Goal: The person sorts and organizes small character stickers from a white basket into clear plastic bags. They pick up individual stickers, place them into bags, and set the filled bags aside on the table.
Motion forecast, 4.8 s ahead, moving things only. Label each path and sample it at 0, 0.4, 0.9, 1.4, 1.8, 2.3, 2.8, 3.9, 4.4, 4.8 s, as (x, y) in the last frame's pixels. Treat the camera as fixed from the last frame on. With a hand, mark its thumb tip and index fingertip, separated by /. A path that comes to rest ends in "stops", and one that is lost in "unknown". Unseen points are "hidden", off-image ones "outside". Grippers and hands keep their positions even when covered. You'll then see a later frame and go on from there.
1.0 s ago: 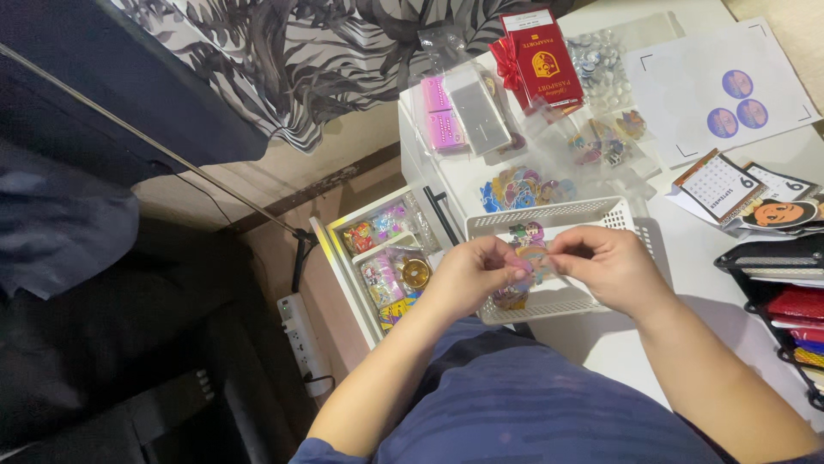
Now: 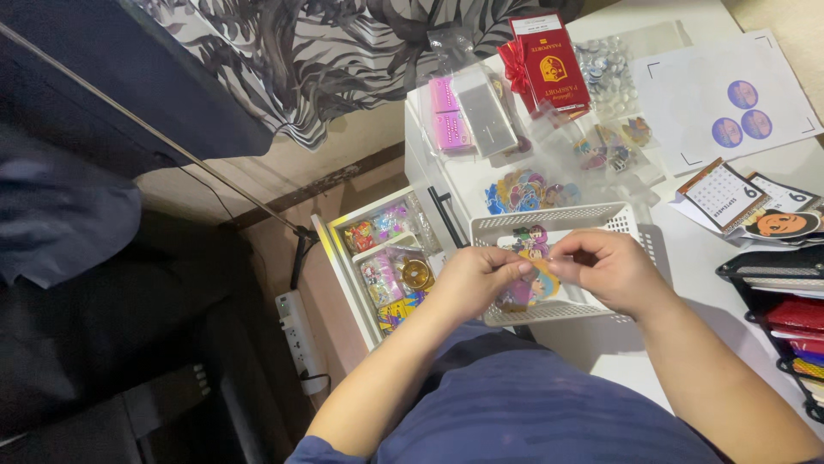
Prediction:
clear bag with blonde character sticker: (538, 276) (538, 288) (532, 273) (533, 287) (531, 291) (532, 291) (539, 293) (536, 291) (544, 290) (543, 286)
left hand: (530, 263)/(529, 268) (531, 260)/(524, 268) (516, 246)/(519, 257) (530, 259)/(531, 269) (534, 268)/(537, 266) (537, 270)/(540, 269) (533, 262)/(539, 274) (535, 275)/(538, 274) (543, 273)/(545, 265) (541, 300)/(535, 290)
right hand: (553, 270)/(551, 263) (550, 276)/(548, 271) (549, 264)/(549, 265) (544, 270)/(542, 259) (542, 276)/(544, 260) (544, 279)/(552, 267) (549, 278)/(559, 275) (557, 273)/(565, 273) (561, 281)/(558, 280) (555, 289)/(553, 284)

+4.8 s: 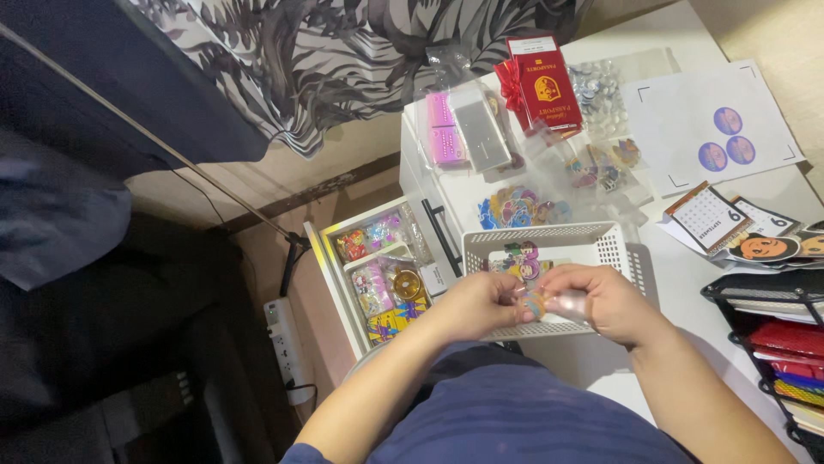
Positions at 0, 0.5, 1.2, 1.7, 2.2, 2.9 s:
clear bag with blonde character sticker: (533, 302) (532, 274) hidden hidden hidden (641, 206)
clear bag with brown-haired character sticker: (581, 171) (581, 171) (581, 171) (570, 182) (560, 192) (547, 182)
left hand: (531, 316)/(525, 305) (517, 284)/(516, 278) (456, 250)/(457, 241) (452, 261)/(449, 248) (463, 261)/(459, 249) (554, 215)/(547, 205)
right hand: (545, 305)/(543, 300) (568, 281)/(548, 242) (647, 171)/(660, 140) (561, 177)/(570, 173) (575, 172)/(581, 167) (522, 266)/(528, 251)

